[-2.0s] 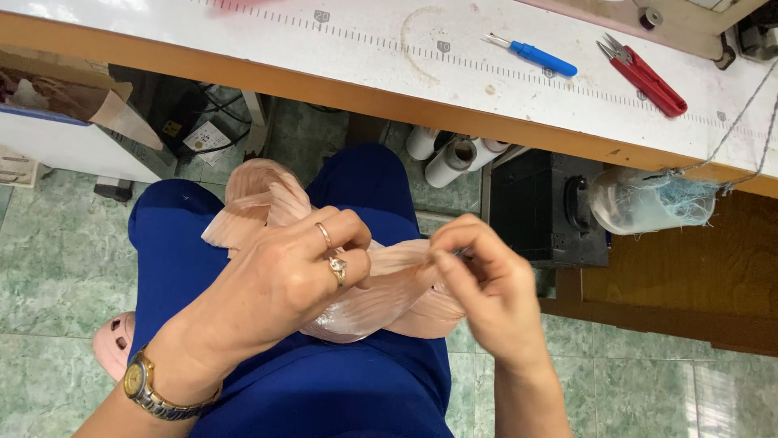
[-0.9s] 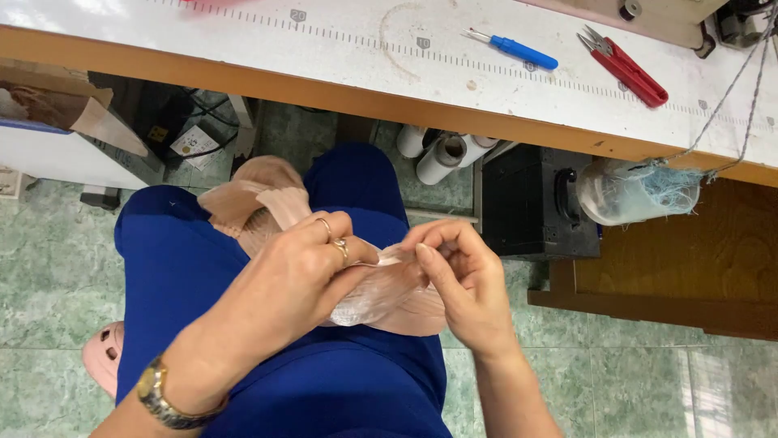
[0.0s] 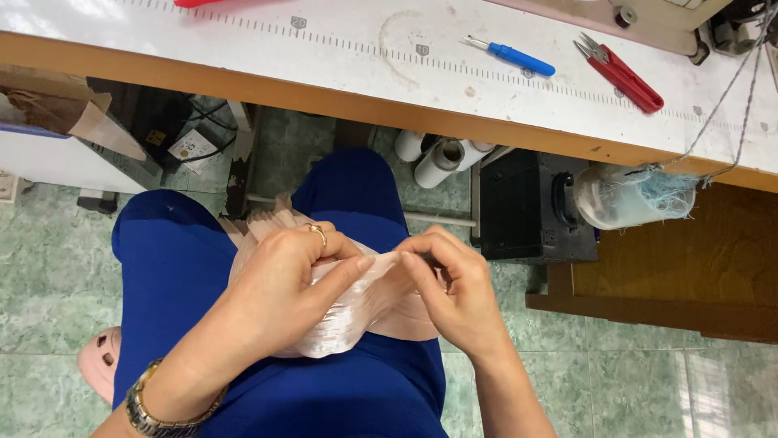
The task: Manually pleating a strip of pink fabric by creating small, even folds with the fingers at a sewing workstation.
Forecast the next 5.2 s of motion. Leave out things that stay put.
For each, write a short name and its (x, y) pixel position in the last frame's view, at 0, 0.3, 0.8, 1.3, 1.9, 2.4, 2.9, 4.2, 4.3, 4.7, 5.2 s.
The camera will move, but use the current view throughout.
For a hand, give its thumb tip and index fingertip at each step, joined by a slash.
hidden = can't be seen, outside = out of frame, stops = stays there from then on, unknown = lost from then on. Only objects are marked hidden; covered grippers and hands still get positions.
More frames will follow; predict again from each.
pink pleated fabric strip: (355, 304) (358, 308) (359, 309) (355, 272) (355, 294) (354, 309) (362, 288) (370, 284) (373, 283) (380, 298) (342, 256)
left hand: (365, 260)/(375, 270) (370, 256)/(374, 280) (387, 272)/(390, 273) (345, 237)/(345, 245) (362, 266)/(358, 259) (375, 267)/(343, 284) (366, 264)/(338, 284) (370, 265)/(349, 284) (369, 266)/(349, 286) (387, 273)/(386, 264) (358, 206)/(346, 209)
right hand: (403, 255)/(396, 259) (387, 265)/(382, 261) (457, 245)/(449, 255) (450, 254)/(447, 259) (438, 243)/(430, 257) (372, 272)/(369, 272) (430, 245)/(425, 255) (472, 242)/(467, 252) (449, 254)/(445, 255) (443, 261)/(446, 271) (387, 306)/(385, 295)

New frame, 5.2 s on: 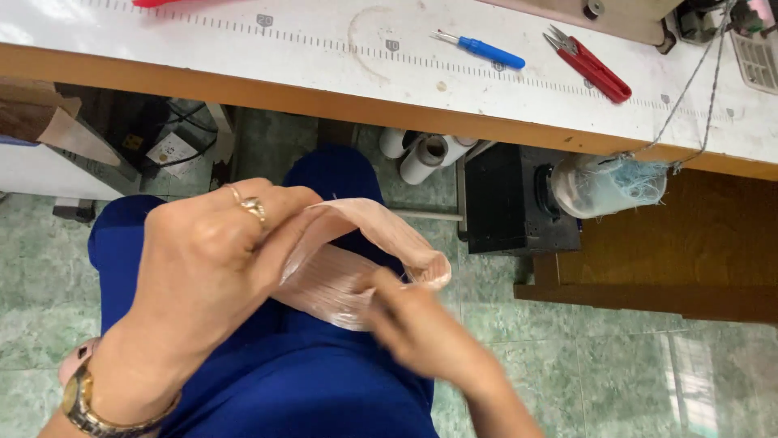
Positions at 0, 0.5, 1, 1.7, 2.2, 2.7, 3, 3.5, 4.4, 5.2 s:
pink pleated fabric strip: (319, 262) (276, 238) (295, 310) (289, 310) (299, 307) (297, 319) (303, 306) (298, 306) (307, 309) (314, 311)
left hand: (329, 211)/(317, 214) (236, 188)/(238, 200) (299, 242)/(314, 260) (291, 254)/(306, 269) (287, 264)/(288, 275) (303, 277)/(316, 285) (278, 270)/(283, 280) (271, 270)/(284, 280) (277, 276)/(276, 302) (267, 277)/(273, 299)
right hand: (369, 309)/(367, 298) (485, 352)/(468, 357) (350, 255)/(342, 256) (394, 240)/(389, 241) (356, 266)/(362, 272) (344, 263)/(347, 274) (374, 241)/(369, 242) (349, 267)/(340, 271) (367, 249)/(359, 251) (347, 262)/(360, 268)

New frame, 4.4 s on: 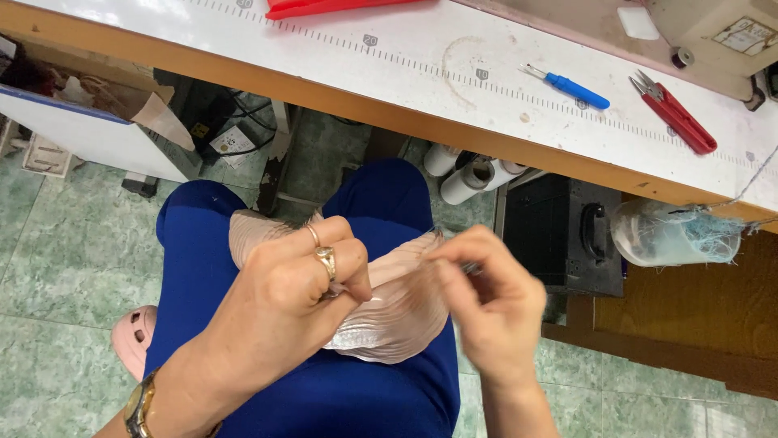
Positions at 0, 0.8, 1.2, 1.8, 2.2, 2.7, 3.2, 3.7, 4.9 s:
pink pleated fabric strip: (377, 310) (380, 313) (381, 324) (376, 311) (379, 316) (384, 318) (381, 324) (375, 324) (367, 324)
left hand: (352, 274)/(354, 299) (340, 274)/(345, 296) (385, 293)/(366, 299) (372, 277)/(370, 287) (378, 267)/(387, 293) (383, 269)/(382, 298) (394, 283)/(395, 298) (377, 282)/(384, 293) (349, 280)/(355, 304)
right hand: (438, 261)/(431, 263) (417, 271)/(427, 279) (418, 265)/(419, 274) (410, 273)/(402, 281) (405, 276)/(395, 272) (419, 270)/(415, 278) (415, 279)/(416, 287) (425, 264)/(422, 278) (388, 286)/(384, 284)

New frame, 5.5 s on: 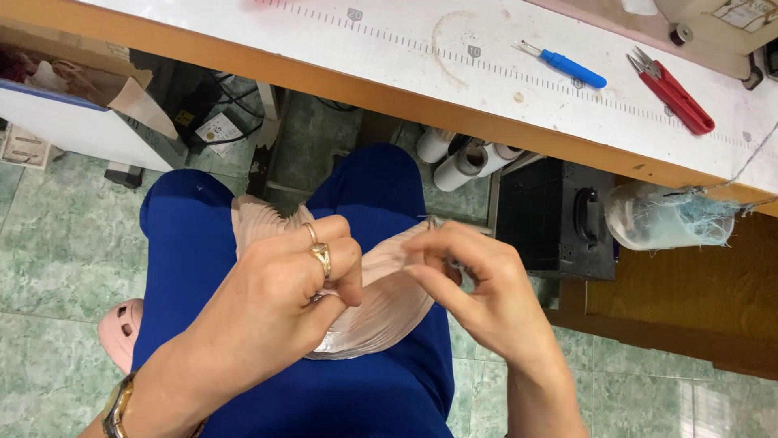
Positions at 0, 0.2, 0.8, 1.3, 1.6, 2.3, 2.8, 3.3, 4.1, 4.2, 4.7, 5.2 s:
pink pleated fabric strip: (374, 304) (371, 306) (373, 311) (372, 311) (372, 313) (375, 305) (370, 315) (363, 317) (370, 314) (377, 302) (370, 308) (368, 305)
left hand: (345, 274)/(345, 300) (371, 282)/(369, 282) (365, 292)/(354, 298) (376, 268)/(391, 282) (380, 267)/(392, 286) (374, 271)/(371, 283) (374, 271)/(386, 287) (375, 283)/(376, 278) (338, 285)/(352, 304) (336, 277)/(351, 303) (371, 285)/(375, 276) (370, 257)/(379, 281)
right hand: (413, 264)/(411, 267) (415, 265)/(419, 274) (425, 259)/(416, 254) (412, 265)/(406, 263) (397, 269)/(394, 270) (411, 272)/(414, 271) (417, 261)/(418, 276) (406, 273)/(409, 285) (408, 264)/(408, 275) (445, 246)/(441, 257) (440, 247)/(440, 253) (388, 268)/(387, 261)

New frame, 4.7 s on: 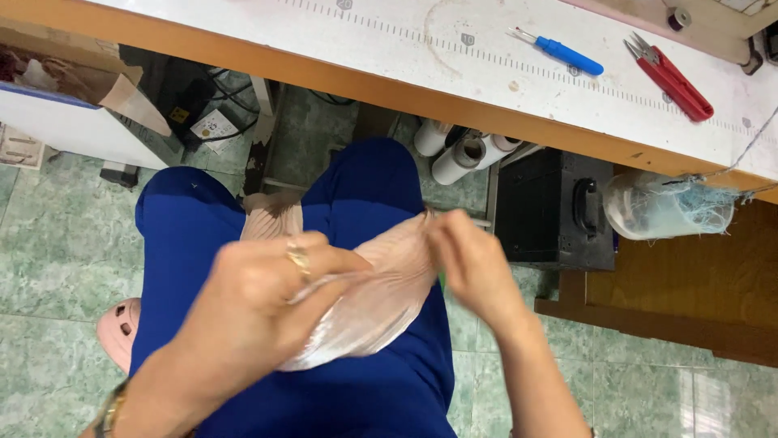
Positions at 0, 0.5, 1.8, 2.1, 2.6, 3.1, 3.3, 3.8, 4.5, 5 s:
pink pleated fabric strip: (365, 304) (361, 301) (357, 307) (367, 295) (370, 287) (371, 303) stops
left hand: (364, 281)/(368, 271) (363, 252)/(372, 277) (364, 288)/(361, 281) (340, 268)/(347, 291) (328, 279)/(338, 306) (363, 288)/(376, 275) (358, 281)/(368, 272) (364, 272)/(366, 277) (368, 260)/(383, 279) (370, 265)/(384, 275)
right hand: (435, 242)/(436, 248) (380, 264)/(380, 256) (399, 275)/(400, 286) (407, 260)/(402, 262) (438, 239)/(431, 248) (431, 241)/(432, 247) (452, 223)/(454, 232) (404, 270)/(386, 248) (410, 254)/(407, 256) (441, 241)/(436, 256)

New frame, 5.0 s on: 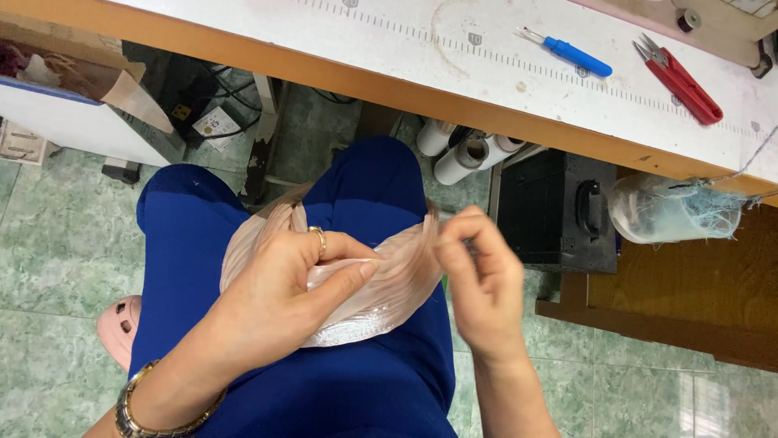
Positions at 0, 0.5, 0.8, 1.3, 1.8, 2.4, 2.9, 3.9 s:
left hand: (373, 264)/(387, 274) (377, 260)/(386, 279) (378, 263)/(388, 280) (359, 261)/(367, 271) (362, 265)/(360, 269) (364, 281)/(357, 270) (367, 282)/(367, 272) (360, 262)/(367, 269)
right hand: (445, 240)/(440, 255) (387, 267)/(398, 275) (387, 269)/(396, 278) (470, 241)/(471, 246) (418, 262)/(424, 270) (401, 279)/(409, 287) (416, 268)/(420, 273) (422, 266)/(424, 269)

